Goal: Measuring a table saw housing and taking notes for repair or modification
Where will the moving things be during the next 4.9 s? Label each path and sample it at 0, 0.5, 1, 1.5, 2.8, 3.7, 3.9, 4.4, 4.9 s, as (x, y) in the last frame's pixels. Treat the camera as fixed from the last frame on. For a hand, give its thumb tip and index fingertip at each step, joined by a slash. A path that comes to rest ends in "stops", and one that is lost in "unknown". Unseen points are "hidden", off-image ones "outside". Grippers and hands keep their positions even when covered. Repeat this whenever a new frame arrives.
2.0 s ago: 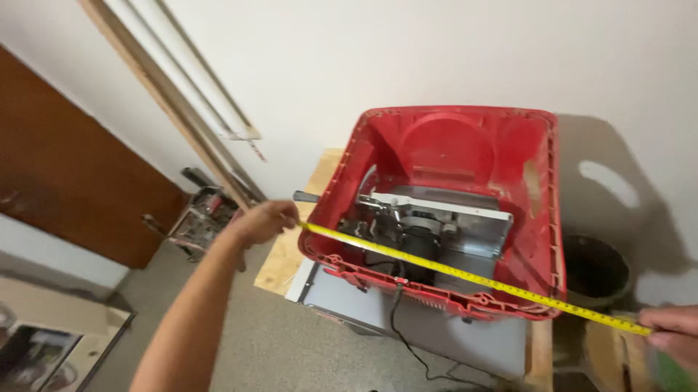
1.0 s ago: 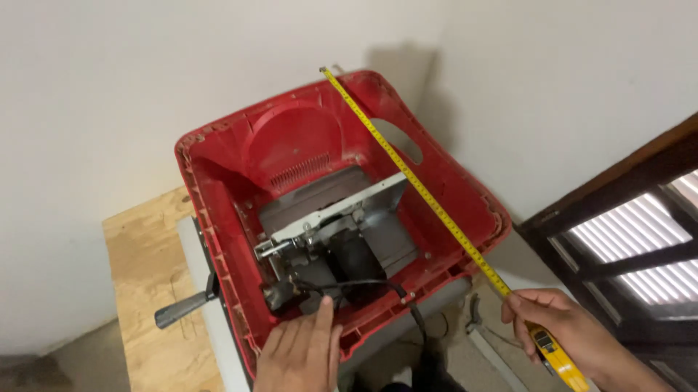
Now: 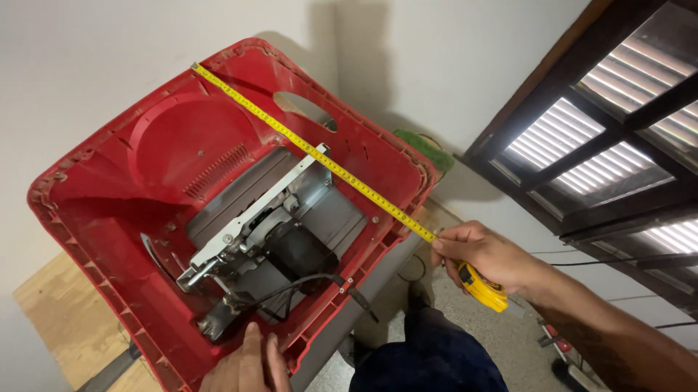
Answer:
yellow tape measure: (481, 287) (483, 283) (486, 291) (486, 294) (490, 285) (486, 292) (487, 291) (490, 296) (494, 301)
left hand: (272, 335)/(251, 323) (269, 339)/(251, 329) (247, 367)/(239, 347) (247, 359)/(234, 343) (249, 356)/(234, 339) (244, 354)/(227, 344) (244, 355)/(229, 342) (244, 358)/(232, 342) (252, 350)/(239, 339)
right hand: (432, 245)/(437, 267) (434, 241)/(439, 264) (435, 245)/(441, 269) (437, 247)/(440, 272) (439, 242)/(441, 265) (436, 247)/(437, 269) (437, 246)/(438, 268) (442, 250)/(441, 275) (446, 253)/(447, 278)

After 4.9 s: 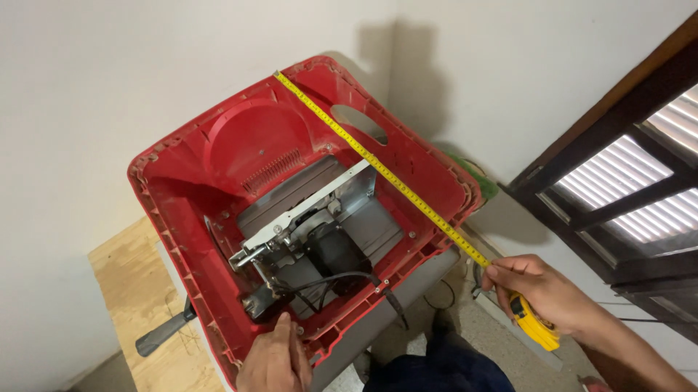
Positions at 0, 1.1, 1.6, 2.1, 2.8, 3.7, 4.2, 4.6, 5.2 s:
yellow tape measure: (533, 323) hidden hidden (503, 250) (495, 171) (472, 177) (483, 194) (482, 196) (488, 208)
left hand: (294, 325)/(285, 313) (314, 312)/(312, 312) (319, 344)/(305, 326) (309, 340)/(300, 326) (220, 326)/(198, 325) (232, 325)/(221, 315) (239, 322)/(231, 313) (207, 351)/(191, 346) (236, 376)/(244, 366)

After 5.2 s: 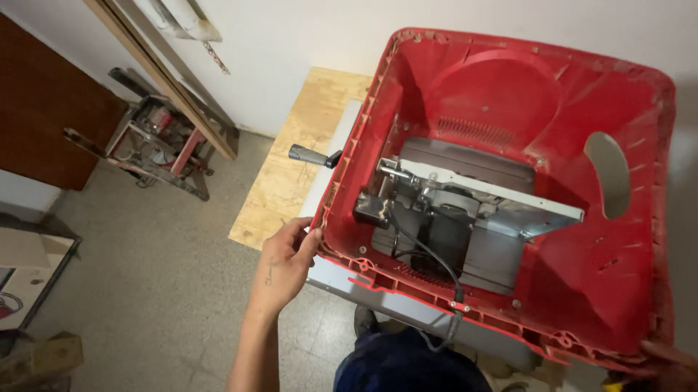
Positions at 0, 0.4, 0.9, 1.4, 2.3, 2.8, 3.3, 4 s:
yellow tape measure: (628, 382) (620, 391) (609, 386) (619, 386) (618, 380) (610, 379) stops
left hand: (318, 229)/(325, 230) (312, 231)/(304, 217) (327, 269)/(361, 267) (340, 275)/(368, 266) (365, 284)/(364, 259) (353, 288)/(358, 264) (351, 281)/(349, 269) (393, 292)/(375, 270)
right hand: (630, 338)/(604, 337) (657, 386)/(645, 347) (658, 368)/(646, 345) (650, 364)/(630, 350) (653, 364)/(621, 343) (644, 357)/(617, 342) (640, 357)/(617, 342) (657, 359)/(627, 345)

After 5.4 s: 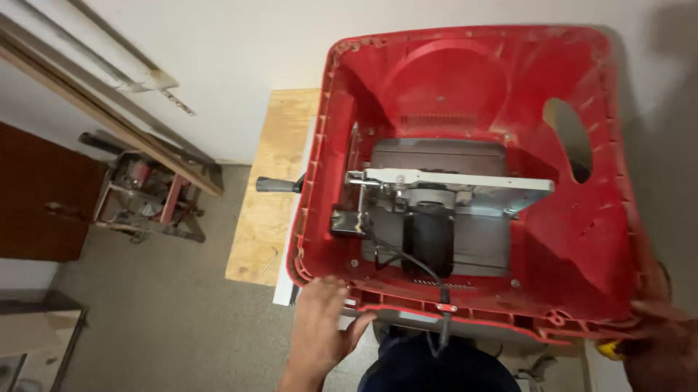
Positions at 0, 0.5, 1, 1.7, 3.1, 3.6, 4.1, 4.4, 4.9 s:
yellow tape measure: (611, 348) (614, 351) (618, 353) (621, 350) (627, 350) (610, 342) (623, 345) (614, 343) (603, 337)
left hand: (371, 317)/(340, 289) (300, 307)/(309, 291) (300, 303)/(319, 284) (328, 293)/(331, 282) unknown

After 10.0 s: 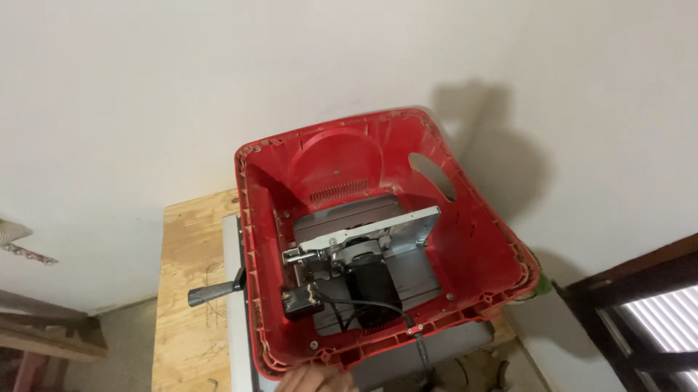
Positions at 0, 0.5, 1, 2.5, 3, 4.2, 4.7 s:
yellow tape measure: hidden (492, 365) (508, 346) (509, 344) (506, 331) (503, 338) (501, 344)

